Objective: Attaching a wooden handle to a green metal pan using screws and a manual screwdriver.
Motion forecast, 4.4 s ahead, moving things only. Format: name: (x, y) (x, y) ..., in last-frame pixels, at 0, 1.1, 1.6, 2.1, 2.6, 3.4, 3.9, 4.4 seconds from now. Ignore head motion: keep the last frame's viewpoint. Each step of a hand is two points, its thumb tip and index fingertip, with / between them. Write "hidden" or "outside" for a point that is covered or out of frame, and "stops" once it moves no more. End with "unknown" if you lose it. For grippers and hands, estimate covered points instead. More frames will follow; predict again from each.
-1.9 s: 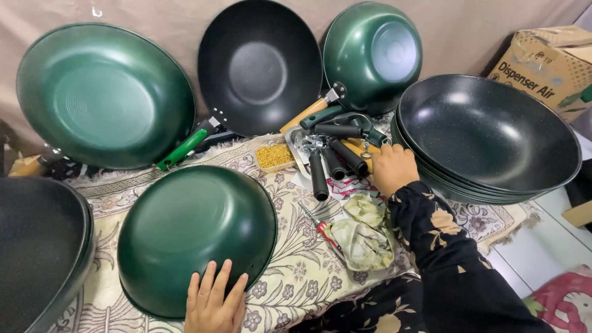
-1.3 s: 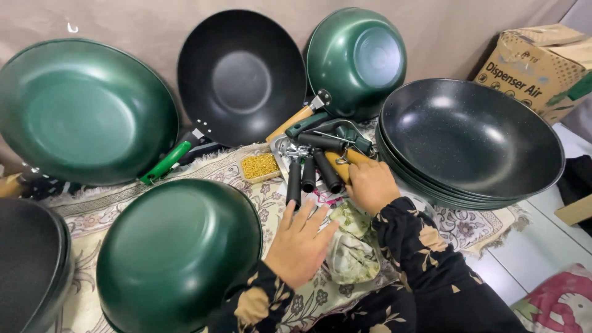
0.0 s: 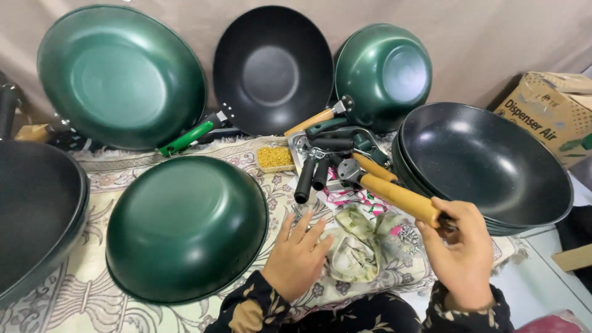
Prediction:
wooden handle with metal bracket: (396, 196) (320, 252) (295, 235) stops
clear plastic container of screws: (403, 237) (403, 237) (403, 237) (421, 227) (434, 238) (390, 257) (338, 261) (323, 243)
stained greenish-white rag: (354, 244) (354, 244) (354, 244) (360, 220) (364, 219) (386, 220) stops
left hand: (324, 255)/(329, 236) (249, 302)/(250, 280) (307, 295)/(314, 272) (372, 268)/(388, 221) (374, 226)/(379, 220) (347, 262)/(342, 252) (310, 276)/(308, 269) (309, 278)/(307, 262)
right hand: (422, 227)/(435, 203) (334, 291)/(346, 270) (327, 304)/(333, 277) (414, 253)/(409, 246) (437, 267)/(436, 257) (412, 294)/(414, 288) (354, 294)/(351, 288) (348, 271)/(344, 258)

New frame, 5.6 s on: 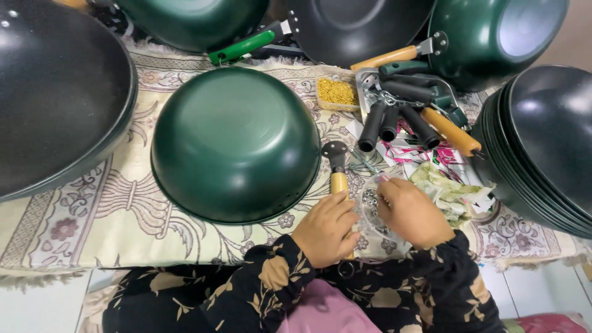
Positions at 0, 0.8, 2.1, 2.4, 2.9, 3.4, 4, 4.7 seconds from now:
green metal pan: (236, 144) (236, 144) (232, 137) (234, 142) (235, 143) (235, 174) (236, 181) (236, 152)
left hand: (361, 233)/(357, 215) (296, 241)/(302, 227) (211, 183)/(175, 145) (229, 164)/(207, 132) (294, 168)/(281, 125) (276, 219)/(280, 169) (253, 262)/(267, 243) (267, 228)/(280, 205)
right hand: (380, 201)/(384, 197) (306, 285)/(307, 287) (312, 166)/(306, 169) (319, 164)/(312, 169) (324, 165)/(318, 169) (328, 169)/(322, 174) (332, 174)/(326, 172) (340, 175)/(335, 170)

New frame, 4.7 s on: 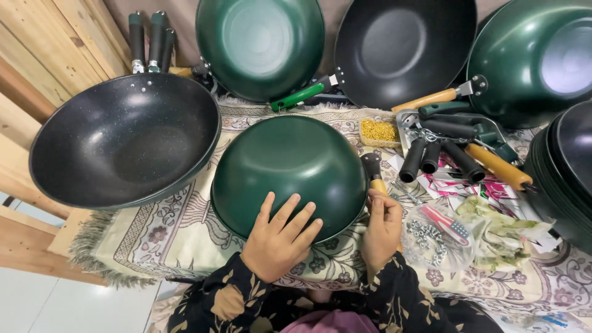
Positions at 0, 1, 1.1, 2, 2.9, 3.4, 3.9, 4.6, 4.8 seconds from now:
green metal pan: (289, 179) (298, 134) (299, 134) (299, 130) (292, 129) (290, 128) (292, 133) (312, 130) (310, 133)
small silver screw: hidden hidden hidden hidden hidden (327, 162) (331, 161) (348, 150) (349, 156)
left hand: (308, 240)/(319, 220) (328, 178)/(329, 160) (328, 182)/(328, 164) (322, 177)/(322, 168) (317, 180)/(319, 172) (316, 179)/(315, 172) (338, 205)/(334, 203) (346, 171)/(346, 159) (347, 174)/(345, 161)
right hand: (378, 202)/(374, 197) (334, 176)/(335, 169) (333, 172)/(333, 164) (335, 167)/(335, 158) (328, 167)/(327, 154) (328, 174)/(326, 158) (339, 171)/(335, 147) (359, 159)/(359, 143) (358, 160)/(358, 147)

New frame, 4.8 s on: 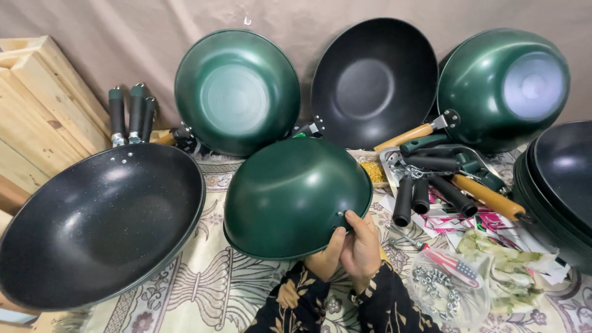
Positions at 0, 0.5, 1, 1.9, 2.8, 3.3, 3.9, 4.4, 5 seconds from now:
green metal pan: (297, 197) (289, 200) (287, 202) (284, 205) stops
wooden handle with metal bracket: (367, 259) (367, 259) (367, 259) (367, 259) (367, 284) (392, 298) (487, 304) (416, 302) (396, 314)
small silver screw: (339, 214) (332, 220) (331, 222) (325, 225) (322, 224) (324, 224) (322, 224) (324, 226) (330, 226)
left hand: (340, 232)/(337, 219) (331, 236)/(325, 222) (326, 237)/(323, 227) (321, 239)/(317, 228) (318, 238)/(315, 226) (319, 238)/(316, 228) (317, 238)/(315, 228) (317, 244)/(318, 238) (321, 242)/(316, 230)
right hand: (349, 216)/(347, 203) (348, 221)/(340, 205) (354, 262)/(344, 245) outside (396, 325)/(391, 305) (430, 326)/(442, 316) outside/(558, 326) outside/(487, 330) outside

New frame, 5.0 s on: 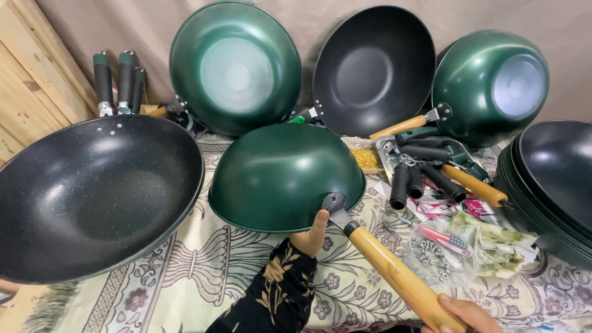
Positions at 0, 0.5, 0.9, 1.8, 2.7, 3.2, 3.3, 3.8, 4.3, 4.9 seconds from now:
green metal pan: (286, 178) (289, 177) (290, 179) (289, 178) (289, 177) (289, 175) (289, 174) (283, 176) (277, 177) (273, 176)
wooden handle with metal bracket: (398, 276) (397, 278) (399, 279) (387, 284) (381, 290) (381, 287) (381, 287) (381, 292) (369, 283) (356, 270)
small silver nut: hidden hidden hidden hidden hidden hidden hidden hidden (361, 213) (325, 201)
right hand: (429, 331)/(445, 298) (435, 329)/(441, 302) (435, 332)/(443, 306) outside/(433, 315) (460, 253)/(455, 249) (439, 263)/(441, 261) (436, 265)/(442, 264) (431, 262)/(436, 262) (365, 220)/(364, 210) (327, 201)/(326, 196)

